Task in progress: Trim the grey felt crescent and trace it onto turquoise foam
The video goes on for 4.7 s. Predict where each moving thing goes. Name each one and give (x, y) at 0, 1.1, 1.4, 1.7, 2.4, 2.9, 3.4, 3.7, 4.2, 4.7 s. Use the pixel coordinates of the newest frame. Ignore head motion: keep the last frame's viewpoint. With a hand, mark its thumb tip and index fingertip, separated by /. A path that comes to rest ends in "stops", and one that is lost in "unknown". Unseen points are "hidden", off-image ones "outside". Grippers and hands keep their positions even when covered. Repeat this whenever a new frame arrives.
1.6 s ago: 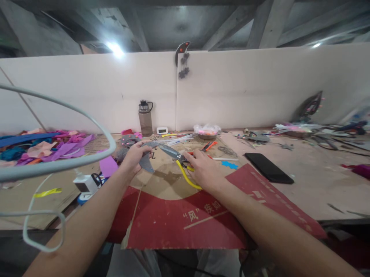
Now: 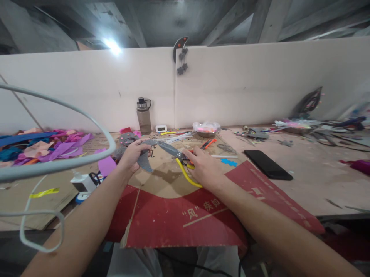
grey felt crescent: (143, 155) (145, 154) (144, 154) (143, 155) (144, 155) (148, 154) (153, 157) stops
yellow-handled scissors: (180, 156) (181, 155) (180, 155) (182, 155) (188, 153) (181, 156) stops
left hand: (152, 148)/(151, 143) (154, 148)/(153, 142) (154, 147)/(153, 141) (153, 146)/(153, 141) (154, 147)/(156, 142) (157, 147)/(157, 145) (160, 148)/(160, 145) (159, 147)/(158, 144) (160, 147)/(159, 143) (159, 146)/(157, 141)

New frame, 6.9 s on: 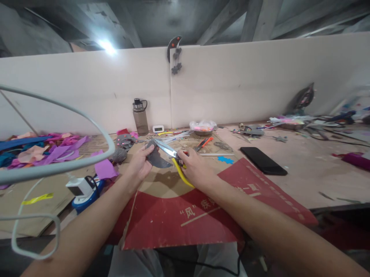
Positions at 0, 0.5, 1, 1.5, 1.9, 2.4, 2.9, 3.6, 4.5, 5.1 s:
grey felt crescent: (155, 157) (154, 157) (153, 156) (153, 156) (154, 156) (155, 156) (152, 156) (150, 145) (152, 146) (153, 145)

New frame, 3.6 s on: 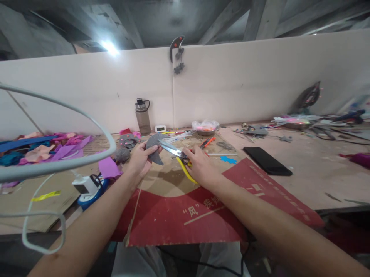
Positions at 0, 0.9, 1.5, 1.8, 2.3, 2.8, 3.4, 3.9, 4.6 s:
grey felt crescent: (153, 144) (156, 145) (156, 144) (155, 143) (156, 143) (156, 144) (156, 145) (154, 149) (144, 139)
yellow-handled scissors: (181, 154) (181, 154) (181, 155) (181, 154) (181, 154) (180, 155) (180, 157) (186, 151) (169, 178)
left hand: (157, 146)/(154, 141) (156, 146)/(156, 142) (156, 146)/(157, 141) (156, 146)/(156, 141) (156, 146)/(156, 142) (156, 146)/(156, 142) (156, 147)/(156, 142) (155, 151)/(153, 148) (149, 142)/(145, 141)
right hand: (185, 161)/(183, 154) (188, 160)/(184, 155) (189, 161)/(184, 155) (187, 160)/(183, 154) (190, 160)/(184, 153) (189, 160)/(184, 154) (188, 163)/(183, 157) (189, 161)/(183, 152) (173, 162)/(170, 159)

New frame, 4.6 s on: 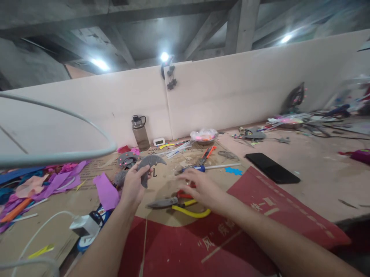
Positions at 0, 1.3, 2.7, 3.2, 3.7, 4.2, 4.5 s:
grey felt crescent: (146, 163) (150, 163) (156, 167) (155, 169) (157, 168) stops
yellow-handled scissors: (177, 202) (177, 202) (179, 175) stops
left hand: (152, 166)/(148, 164) (154, 169)/(150, 166) (159, 170)/(158, 165) (160, 171)/(159, 165) (161, 171)/(160, 165) (158, 172)/(155, 168) (156, 172)/(152, 171)
right hand: (181, 186)/(177, 182) (174, 188)/(170, 190) (184, 184)/(178, 169) (184, 184)/(177, 170) (185, 184)/(179, 171) stops

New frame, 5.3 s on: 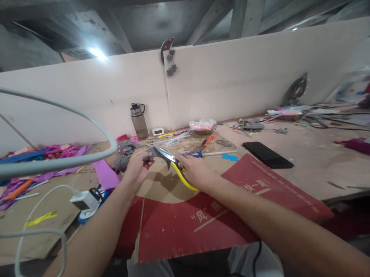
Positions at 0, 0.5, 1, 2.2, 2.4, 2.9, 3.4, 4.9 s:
grey felt crescent: (158, 152) (158, 154) (159, 155) (151, 148) (156, 157) (161, 163) (161, 164) (158, 166)
left hand: (153, 154)/(148, 155) (153, 154)/(147, 155) (153, 155)/(148, 156) (146, 146)/(142, 147) (153, 149)/(149, 149) (158, 155)/(154, 152) (159, 156)/(155, 153) (156, 159)/(154, 156)

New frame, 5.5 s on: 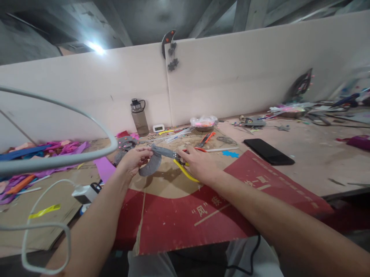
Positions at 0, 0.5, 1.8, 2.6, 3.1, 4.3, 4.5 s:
grey felt crescent: (154, 162) (153, 161) (153, 161) (153, 161) (162, 152) (169, 151) (169, 151)
yellow-handled scissors: (177, 157) (177, 158) (177, 156) (177, 158) hidden (189, 142) (184, 144)
left hand: (154, 154)/(153, 151) (153, 155)/(152, 152) (152, 153)/(150, 150) (153, 154)/(152, 151) (155, 149)/(149, 150) (169, 153)/(166, 156) (168, 151)/(165, 152)

